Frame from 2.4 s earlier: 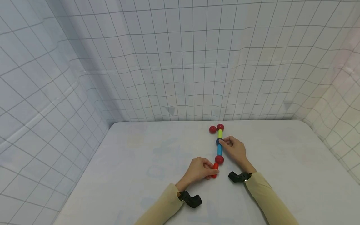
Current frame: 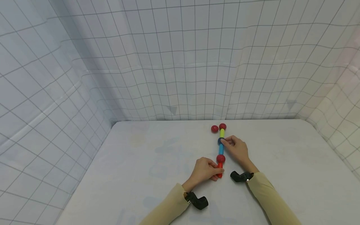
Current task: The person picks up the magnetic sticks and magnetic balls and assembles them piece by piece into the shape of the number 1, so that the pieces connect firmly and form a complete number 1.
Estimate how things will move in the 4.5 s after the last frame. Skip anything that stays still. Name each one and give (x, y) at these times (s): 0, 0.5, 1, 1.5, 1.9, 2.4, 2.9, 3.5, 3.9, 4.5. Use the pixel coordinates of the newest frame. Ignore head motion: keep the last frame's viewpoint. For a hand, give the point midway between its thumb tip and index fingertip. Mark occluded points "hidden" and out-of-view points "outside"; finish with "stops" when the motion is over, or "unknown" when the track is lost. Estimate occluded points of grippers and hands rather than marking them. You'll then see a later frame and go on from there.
left hand: (215, 170) (216, 170) (215, 170) (215, 170) (215, 169) (215, 169) (213, 166) (204, 145) (206, 135) (210, 127)

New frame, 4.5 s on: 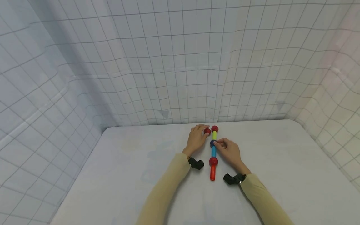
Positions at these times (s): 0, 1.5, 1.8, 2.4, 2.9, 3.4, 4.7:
red magnetic ball: (208, 131) (202, 137) (200, 139) (197, 147) (198, 153) (197, 156) (196, 158)
left hand: (202, 130) (199, 135) (197, 139) (194, 146) (194, 152) (193, 155) (194, 158)

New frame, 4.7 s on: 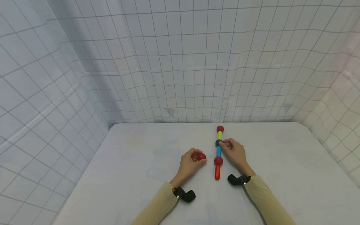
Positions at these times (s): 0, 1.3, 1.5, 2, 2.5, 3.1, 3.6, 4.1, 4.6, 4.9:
red magnetic ball: (201, 157) (201, 157) (201, 158) (202, 159) (203, 161) (206, 165) (210, 172) (212, 177) (214, 179) (216, 179)
left hand: (199, 157) (198, 156) (198, 157) (198, 158) (199, 160) (202, 164) (206, 171) (208, 176) (211, 179) (212, 180)
right hand: (216, 143) (216, 164) (215, 166) (212, 170) (212, 170) (213, 169) stops

